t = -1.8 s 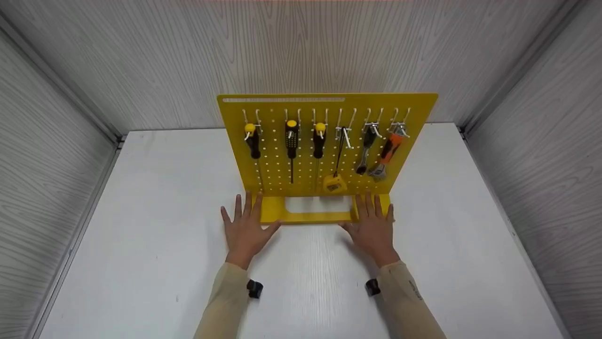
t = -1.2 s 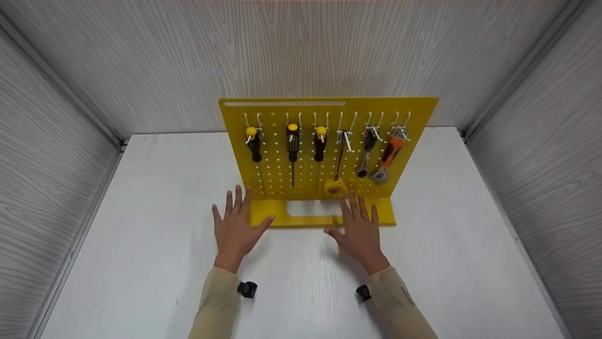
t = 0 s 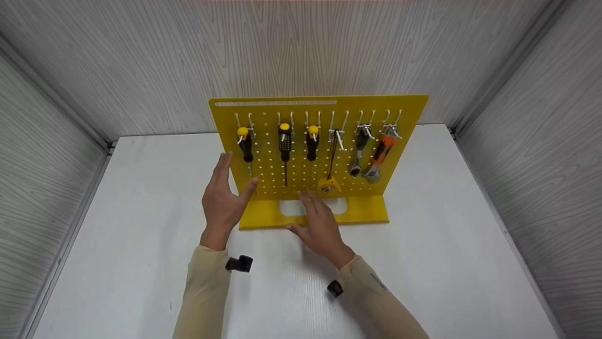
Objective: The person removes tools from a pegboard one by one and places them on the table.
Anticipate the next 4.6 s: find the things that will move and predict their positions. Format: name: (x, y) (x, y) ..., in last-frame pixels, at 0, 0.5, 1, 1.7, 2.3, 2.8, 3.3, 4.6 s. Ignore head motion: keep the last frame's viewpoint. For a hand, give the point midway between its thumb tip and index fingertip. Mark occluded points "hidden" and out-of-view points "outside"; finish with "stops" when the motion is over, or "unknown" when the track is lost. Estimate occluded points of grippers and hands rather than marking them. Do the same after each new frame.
long black and yellow screwdriver: (248, 158) (248, 158) (248, 158) (249, 158) (252, 159) (251, 160) (252, 163) (251, 179)
left hand: (241, 161) (241, 151) (239, 142) (243, 144) (246, 146) (246, 147) (245, 146) (242, 157)
right hand: (290, 205) (271, 199) (262, 192) (259, 180) (255, 194) (258, 199) (258, 204) (258, 215)

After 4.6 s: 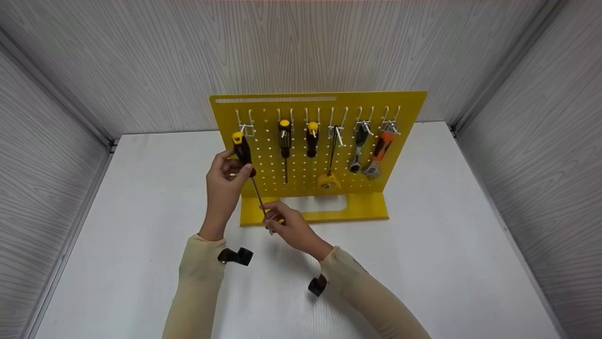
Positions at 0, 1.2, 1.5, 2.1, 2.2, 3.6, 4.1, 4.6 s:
long black and yellow screwdriver: (251, 175) (253, 200) (253, 206) (263, 227) (264, 229) (266, 237) stops
left hand: (242, 154) (236, 185) (235, 196) (242, 222) (242, 225) (240, 235) stops
right hand: (259, 211) (284, 218) (293, 218) (307, 223) (308, 224) (310, 231) stops

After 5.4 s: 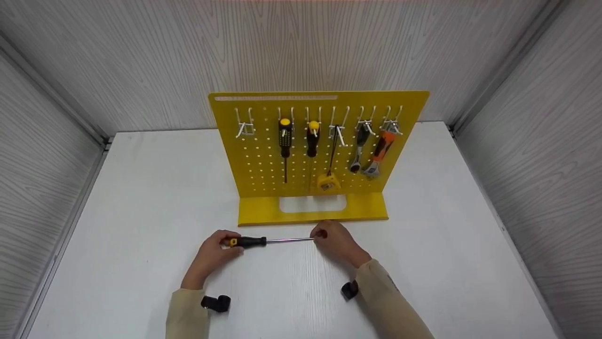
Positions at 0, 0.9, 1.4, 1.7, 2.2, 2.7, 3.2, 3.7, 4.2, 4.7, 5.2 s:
long black and yellow screwdriver: (266, 241) (279, 238) stops
left hand: (237, 237) (232, 223) (246, 197) (256, 177) (268, 147) (277, 143) (281, 142) (282, 143) (283, 144) (283, 144) (283, 150)
right hand: (310, 232) (310, 226) (307, 213) (301, 201) (292, 187) (287, 182) (284, 179) (282, 180) (285, 185) (289, 188) (289, 192)

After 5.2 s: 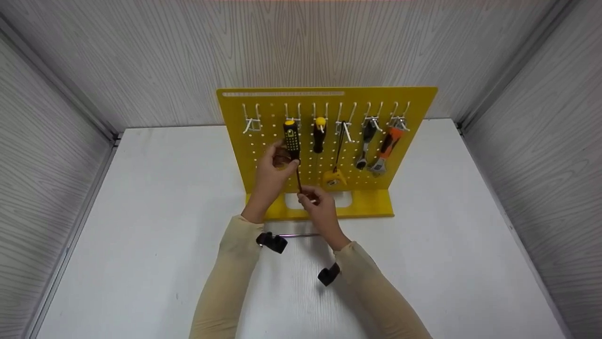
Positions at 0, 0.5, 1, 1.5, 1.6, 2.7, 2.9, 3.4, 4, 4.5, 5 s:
screwdriver with yellow-dotted handle: (294, 155) (294, 156) (296, 163) (297, 170) (297, 171) (278, 217) (277, 224) (273, 239) (274, 252) stops
left hand: (290, 146) (289, 147) (292, 154) (290, 162) (290, 163) (259, 209) (257, 218) (254, 237) (252, 251) stops
right hand: (295, 188) (295, 190) (298, 196) (299, 202) (300, 202) (310, 218) (310, 222) (308, 235) (307, 247) stops

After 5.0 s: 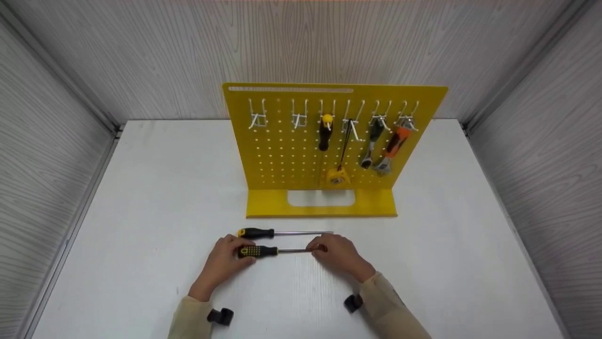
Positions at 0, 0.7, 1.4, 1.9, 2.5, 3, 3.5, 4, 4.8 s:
left hand: (250, 247) (247, 243) (260, 217) (285, 190) (304, 153) (314, 136) (318, 136) stops
right hand: (306, 247) (309, 246) (319, 226) (324, 201) (324, 171) (318, 163) (314, 165) (314, 174) (315, 190)

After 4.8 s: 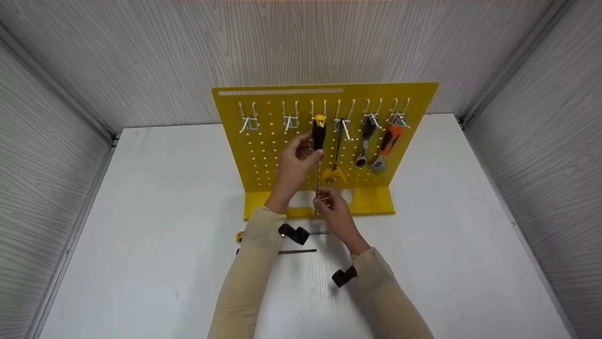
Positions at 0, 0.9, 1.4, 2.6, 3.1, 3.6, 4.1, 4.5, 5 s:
long black and yellow screwdriver: (318, 154) (320, 161) (323, 166) (298, 204) (276, 229) (276, 251) (275, 265) (273, 270) (274, 273)
left hand: (315, 138) (317, 145) (320, 149) (280, 190) (252, 222) (251, 247) (252, 261) (251, 269) (249, 271)
right hand: (311, 191) (312, 197) (315, 200) (326, 222) (324, 229) (323, 241) (325, 255) (324, 259) (325, 262)

